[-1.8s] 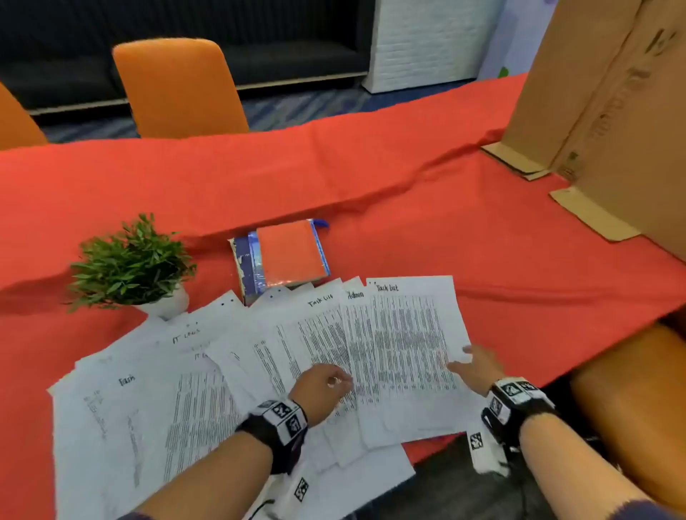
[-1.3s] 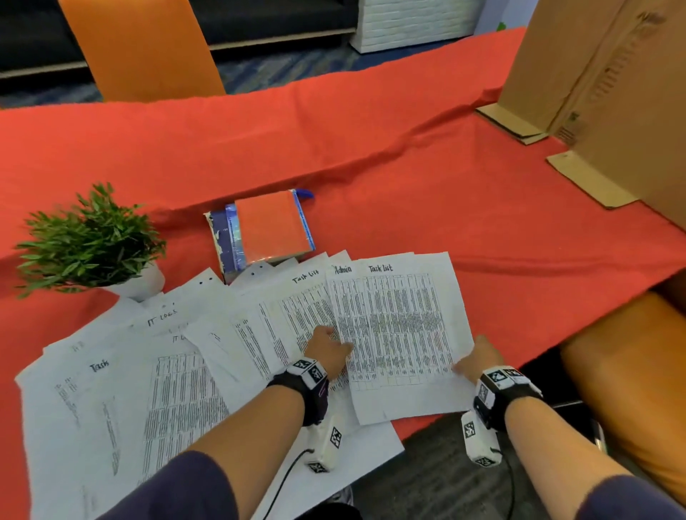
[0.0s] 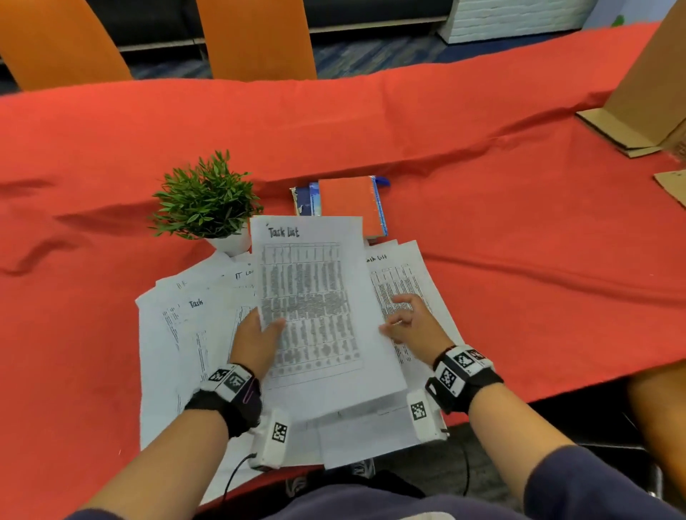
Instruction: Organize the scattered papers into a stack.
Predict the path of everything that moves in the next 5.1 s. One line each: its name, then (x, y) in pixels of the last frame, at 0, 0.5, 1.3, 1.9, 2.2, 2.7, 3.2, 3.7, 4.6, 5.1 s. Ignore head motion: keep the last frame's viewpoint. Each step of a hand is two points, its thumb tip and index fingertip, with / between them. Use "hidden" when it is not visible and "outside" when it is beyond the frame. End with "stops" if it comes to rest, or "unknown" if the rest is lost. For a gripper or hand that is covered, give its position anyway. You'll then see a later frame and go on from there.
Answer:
paper stack headed Task List: (319, 313) (229, 338) (237, 346) (235, 344) (236, 327) (281, 297) (239, 337) (217, 346) (203, 352) (210, 349)
Task List sheets: (399, 289) (394, 323) (365, 331) (383, 309) (385, 253) hidden hidden hidden hidden hidden
HR sheets: hidden hidden hidden (323, 332) (323, 332) (337, 329) (349, 326) (360, 328) (351, 345) (361, 334)
left hand: (281, 316)/(281, 304) (194, 354)/(188, 343) (201, 359)/(190, 351) (199, 355)/(184, 347) (199, 337)/(194, 324) (218, 306)/(237, 303) (194, 354)/(195, 340) (173, 366)/(170, 355) (161, 369)/(156, 356) (166, 365)/(162, 353)
right hand: (382, 327)/(393, 302) (430, 338)/(455, 319) (418, 331)/(424, 319) (437, 312)/(436, 308) (435, 278)/(438, 263) (333, 301)/(329, 291) (361, 317)/(373, 299) (407, 328)/(409, 313) (384, 322)/(393, 309) (401, 311)/(395, 306)

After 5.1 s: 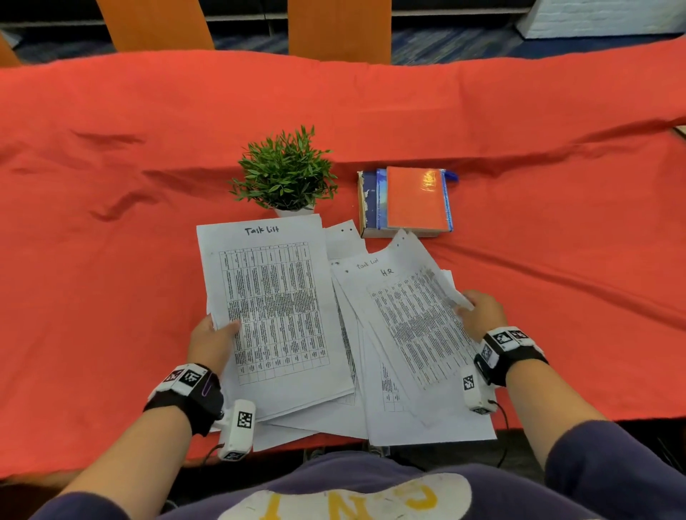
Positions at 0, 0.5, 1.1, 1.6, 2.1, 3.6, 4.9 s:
paper stack headed Task List: (275, 313) (318, 288) (331, 279) (349, 274) (346, 267) (285, 296) (340, 268)
HR sheets: (416, 324) (416, 272) hidden hidden hidden hidden hidden
IT Logs sheet: hidden hidden (409, 348) (409, 348) (409, 348) (438, 334) hidden
left hand: (238, 321)/(234, 309) (278, 295)/(277, 284) (288, 291)/(269, 277) (306, 266)/(289, 248) (299, 270)/(297, 255) (256, 305)/(247, 291) (293, 276)/(274, 261)
right hand: (461, 308)/(454, 302) (432, 282)/(429, 272) (375, 302)/(377, 280) (374, 280)/(379, 259) (378, 277)/(381, 262) (474, 328)/(475, 325) (378, 278)/(382, 264)

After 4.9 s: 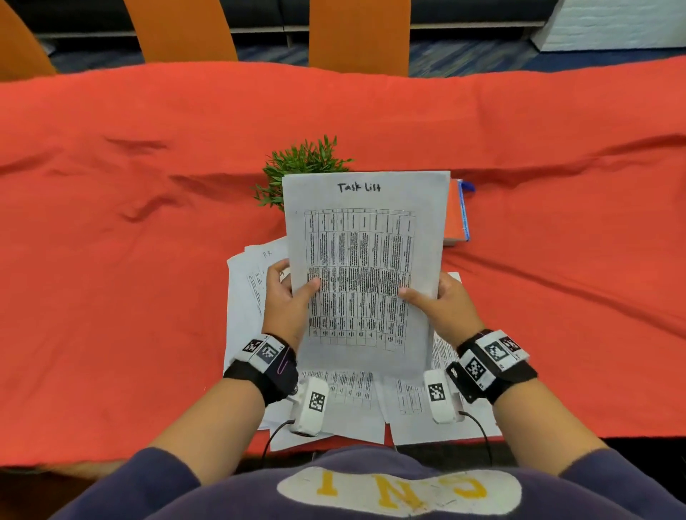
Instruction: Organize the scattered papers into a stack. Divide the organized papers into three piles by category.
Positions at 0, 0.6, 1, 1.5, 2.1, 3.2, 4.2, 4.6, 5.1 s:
paper stack headed Task List: (362, 273) (347, 263) (344, 219) (367, 293) (367, 301) (335, 271) (199, 297) (153, 349) (135, 347)
left hand: (317, 280)/(298, 265) (310, 261)/(306, 248) (311, 257)/(302, 243) (289, 300)/(287, 285) (300, 305)/(294, 289) (273, 254)/(268, 241) (155, 328)/(158, 320) (104, 375)/(104, 370) (218, 316)/(218, 324)
right hand: (400, 284)/(404, 270) (396, 305)/(397, 297) (413, 279)/(414, 263) (431, 293)/(434, 280) (422, 306)/(424, 288) (366, 260)/(370, 255) (264, 328)/(274, 328) (269, 361)/(300, 343) (267, 345)/(271, 355)

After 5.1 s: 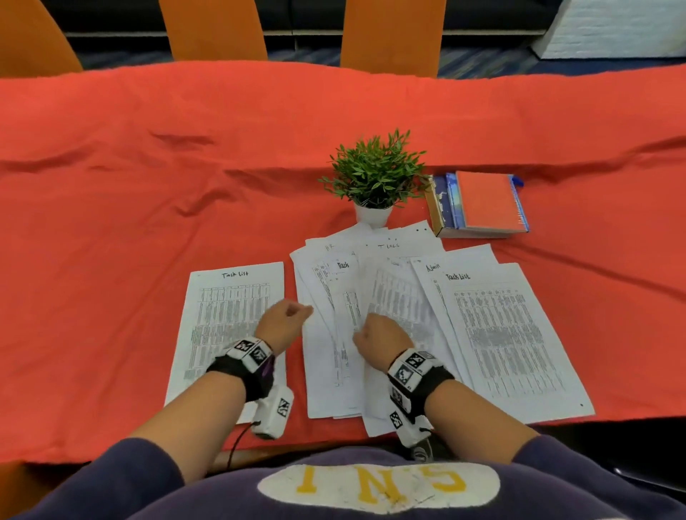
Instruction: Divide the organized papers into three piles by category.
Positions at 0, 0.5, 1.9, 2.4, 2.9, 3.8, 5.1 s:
paper stack with Task List and Admin sheets: (506, 341) (506, 341) (416, 319) (384, 330) (348, 328) (297, 329) (320, 313)
Admin sheets: (456, 262) (456, 262) (456, 262) (474, 322) (481, 317) (400, 321) (438, 275)
left hand: (311, 304)/(306, 312) (342, 314)/(348, 306) (375, 291)/(368, 299) (345, 317)/(342, 306) (305, 323)/(297, 318) (255, 328)/(245, 320) (279, 309)/(268, 299)
right hand: (360, 332)/(368, 341) (428, 322)/(432, 328) (388, 329)/(394, 335) (496, 310)/(506, 302) (522, 309)/(523, 305) (442, 314)/(452, 303) (485, 266)/(480, 262)

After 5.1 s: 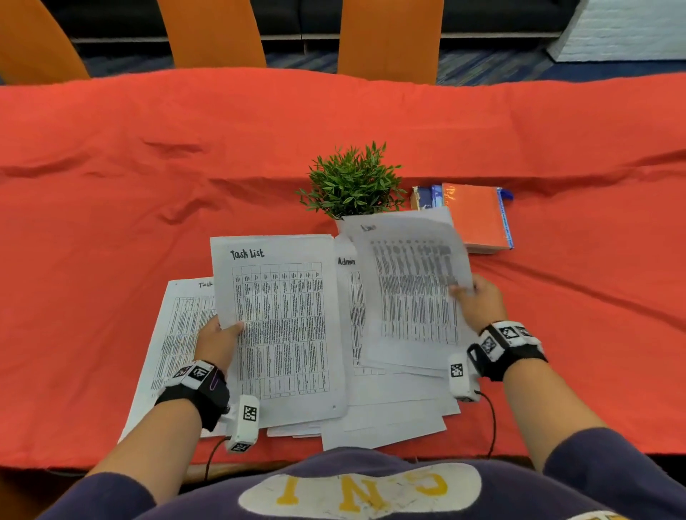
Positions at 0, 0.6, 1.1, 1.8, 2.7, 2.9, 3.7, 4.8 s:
paper stack with Task List and Admin sheets: (281, 330) (292, 286) (330, 313) (267, 321) (269, 323) (268, 324) (269, 322) (307, 312)
Admin sheets: (413, 292) (379, 275) hidden hidden hidden hidden hidden hidden
Admin sheets with bold heading: (352, 306) hidden hidden (388, 322) (377, 343) (380, 334) (385, 327) (439, 304)
left hand: (241, 324)/(234, 313) (298, 291)/(299, 278) (288, 320)/(282, 310) (226, 335)/(218, 329) (227, 336)/(220, 326) (226, 338)/(217, 329) (229, 336)/(221, 328) (267, 320)/(257, 311)
right hand: (455, 286)/(452, 282) (412, 290)/(409, 278) (371, 308)/(384, 288) (442, 329)/(434, 321) (423, 330)/(423, 327) (431, 326)/(434, 322) (423, 323)/(440, 308) (487, 299)/(482, 308)

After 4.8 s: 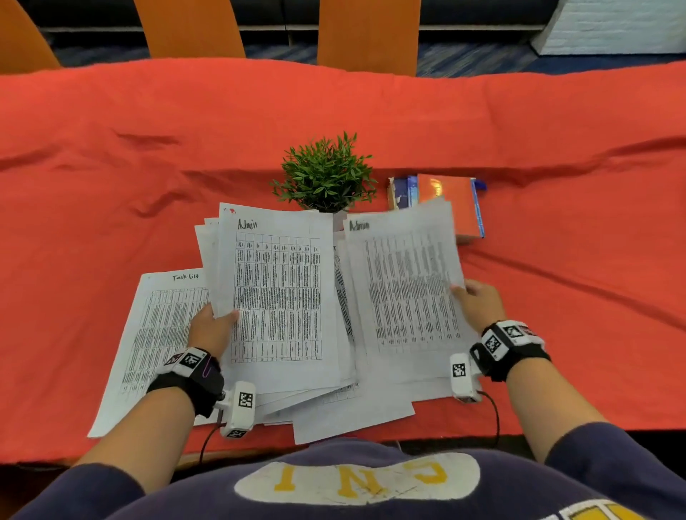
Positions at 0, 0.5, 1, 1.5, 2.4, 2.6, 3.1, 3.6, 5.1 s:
paper stack with Task List and Admin sheets: (279, 302) (274, 303) (279, 293) (354, 283) (353, 271) (353, 275) (356, 270) (370, 275) (369, 240)
Admin sheets with bold heading: (409, 292) (415, 271) (397, 253) hidden hidden hidden hidden hidden hidden
left hand: (237, 310)/(229, 301) (234, 315)/(226, 307) (255, 301)/(250, 290) (304, 279)/(305, 280) (307, 268)/(299, 249) (309, 256)/(297, 243) (315, 259)/(303, 244) (332, 281)/(326, 264) (280, 248)/(274, 239)
right hand: (455, 286)/(451, 295) (458, 248)/(449, 250) (440, 258)/(439, 250) (396, 290)/(410, 268) (383, 272)/(390, 248) (382, 271)/(390, 245) (380, 267)/(385, 245) (391, 273)/(394, 253) (434, 273)/(435, 259)

